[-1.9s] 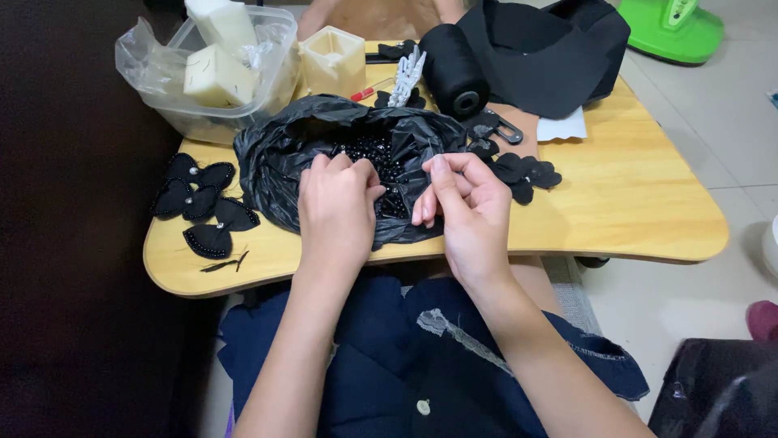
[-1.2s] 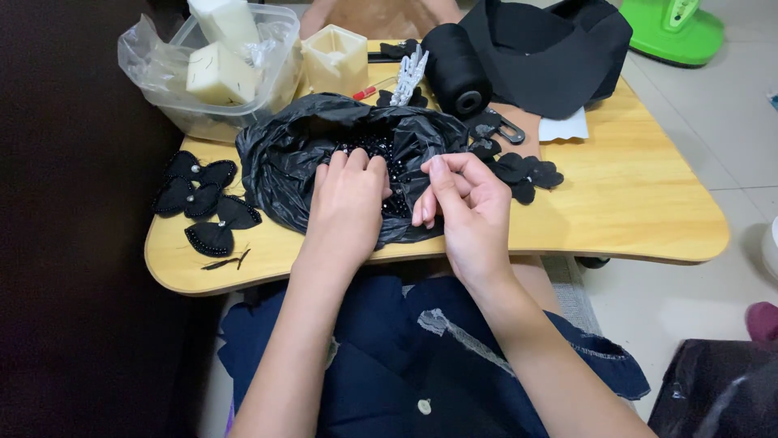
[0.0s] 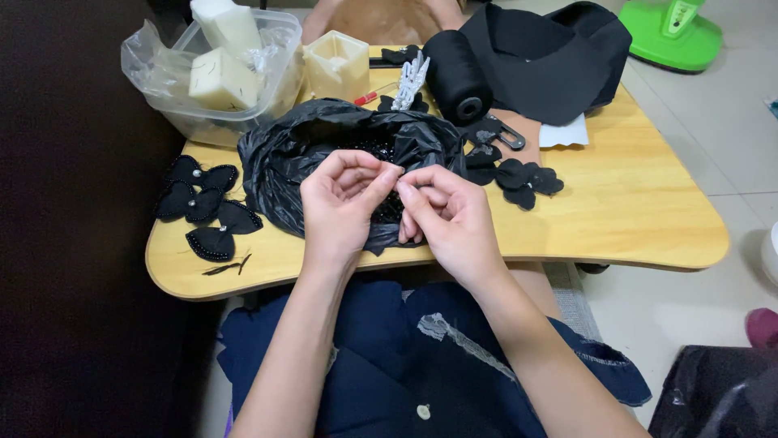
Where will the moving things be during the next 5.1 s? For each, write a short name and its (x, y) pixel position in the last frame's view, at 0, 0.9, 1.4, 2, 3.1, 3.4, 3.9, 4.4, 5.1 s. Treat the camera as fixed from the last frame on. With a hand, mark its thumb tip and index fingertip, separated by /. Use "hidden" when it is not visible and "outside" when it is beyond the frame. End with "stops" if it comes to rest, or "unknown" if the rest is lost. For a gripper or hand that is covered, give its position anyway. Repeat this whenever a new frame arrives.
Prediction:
left hand: (393, 175)/(376, 163) (387, 176)/(365, 159) (389, 173)/(365, 147) (373, 204)/(362, 205) (392, 169)/(377, 170) (408, 170)/(395, 169) (395, 161)/(381, 160) (396, 162)/(384, 163) (402, 163)/(388, 162)
right hand: (401, 189)/(394, 190) (399, 192)/(390, 190) (407, 183)/(397, 178) (416, 180)/(404, 180) (414, 183)/(402, 182) (414, 182)/(400, 182) (407, 188)/(395, 185) stops

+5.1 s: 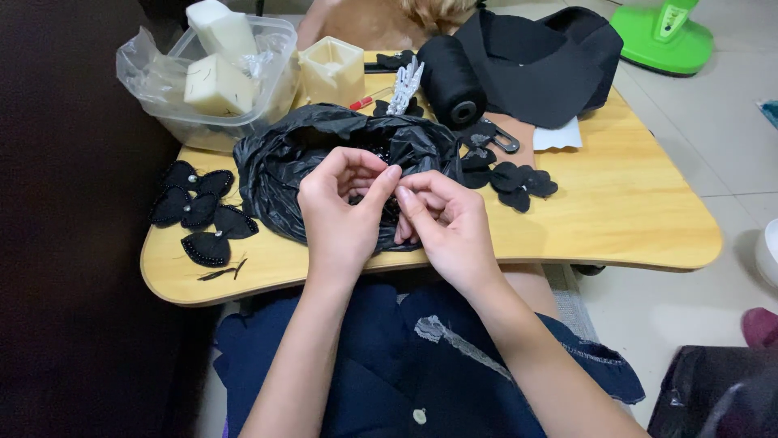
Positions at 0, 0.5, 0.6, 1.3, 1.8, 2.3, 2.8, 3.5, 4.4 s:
left hand: (397, 169)/(383, 168) (395, 171)/(385, 168) (394, 171)/(384, 168) (394, 167)/(383, 159) (381, 162)/(376, 155) (381, 163)/(379, 156) (384, 168)/(372, 152) (381, 174)/(369, 156) (379, 174)/(370, 156)

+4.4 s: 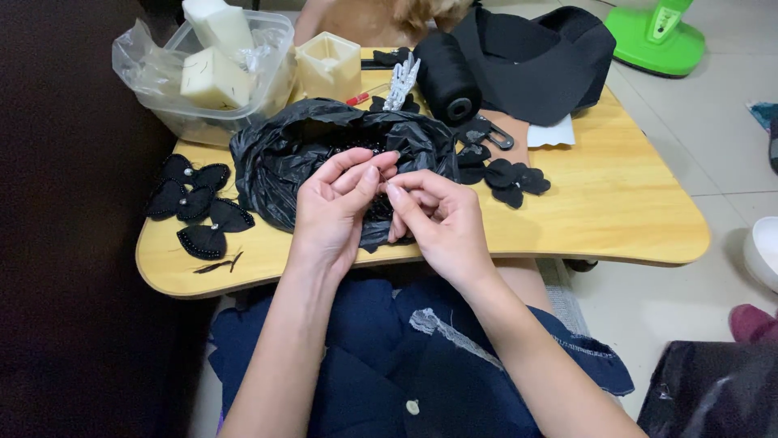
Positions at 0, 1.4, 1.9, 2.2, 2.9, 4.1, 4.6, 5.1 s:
black beaded fabric bow: (214, 227) (214, 227) (199, 219) (201, 205) (365, 234) (347, 229) (334, 236) (215, 220)
threaded sewing needle: (383, 183) (454, 129) (559, 114) (571, 111) hidden (373, 188) (369, 190) (376, 173)
left hand: (377, 168)/(368, 150) (381, 161)/(375, 133) (164, 153)/(146, 130) (174, 152)/(146, 123) (363, 188)/(375, 162) (363, 174)/(369, 152) (359, 177)/(372, 154) (174, 170)/(186, 155)
right hand: (392, 191)/(380, 190) (455, 136)/(439, 134) (562, 122)/(553, 120) (575, 118)/(561, 118) (368, 175)/(362, 154) (385, 195)/(372, 199) (377, 201)/(380, 216) (383, 180)/(382, 190)

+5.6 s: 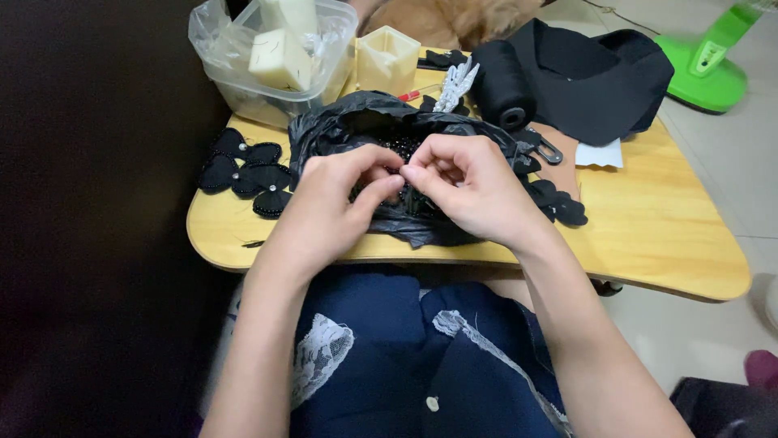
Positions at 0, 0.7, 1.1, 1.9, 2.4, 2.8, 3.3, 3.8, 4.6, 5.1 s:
threaded sewing needle: (400, 170) (431, 173) (439, 169) (392, 181) (385, 162) (384, 167) (475, 122) (428, 183) (442, 174) (441, 175)
left hand: (387, 183)/(404, 171) (277, 145)/(280, 156) (229, 149)/(230, 143) (356, 155)/(346, 190) (298, 140)/(296, 181) (313, 142)/(309, 184) (356, 173)/(347, 205) (379, 187)/(370, 189) (373, 188)/(370, 192) (382, 192)/(380, 193)
right hand: (414, 174)/(408, 184) (441, 175)/(438, 185) (449, 175)/(449, 186) (408, 182)/(405, 193) (411, 165)/(408, 173) (408, 169)/(403, 170) (478, 125)/(466, 128) (430, 180)/(415, 185) (450, 178)/(433, 175) (447, 179)/(433, 177)

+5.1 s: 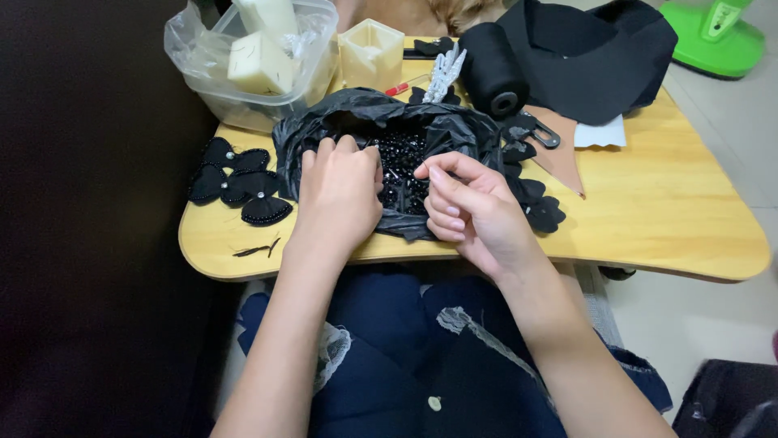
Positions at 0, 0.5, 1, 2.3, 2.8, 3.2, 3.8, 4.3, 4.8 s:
threaded sewing needle: (428, 165) (429, 163) (418, 169) (410, 171) (418, 168) (446, 146) (431, 158) (436, 188) (447, 167)
left hand: (373, 186)/(370, 188) (372, 178)/(362, 169) (407, 163)/(376, 139) (403, 161)/(382, 138) (415, 169)/(389, 135) (357, 179)/(354, 161) (375, 204)/(374, 203) (371, 211)/(371, 206) (374, 228)/(367, 205)
right hand: (434, 169)/(420, 169) (437, 167)/(422, 168) (426, 172)/(416, 165) (417, 178)/(411, 177) (423, 174)/(415, 173) (450, 153)/(438, 159) (437, 165)/(425, 162) (447, 195)/(435, 195) (459, 176)/(450, 172)

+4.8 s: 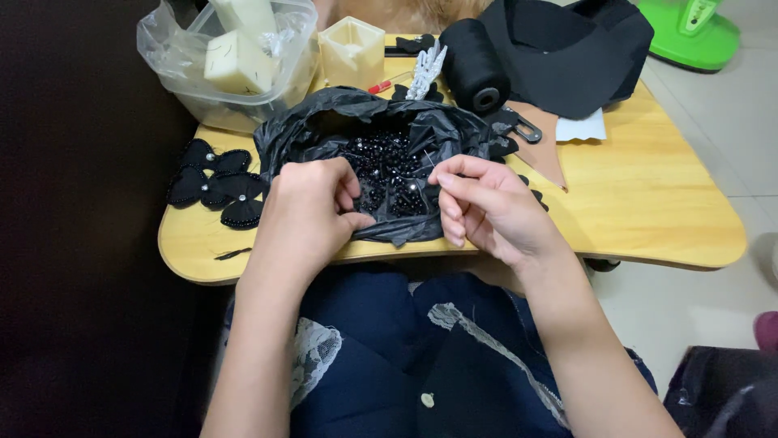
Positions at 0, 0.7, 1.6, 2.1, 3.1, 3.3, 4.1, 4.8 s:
left hand: (361, 230)/(353, 207) (364, 206)/(354, 216) (351, 210)/(347, 210) (356, 218)/(354, 212) (402, 214)/(399, 221) (412, 204)/(405, 215) (413, 205)/(407, 209) (391, 160)/(391, 165)

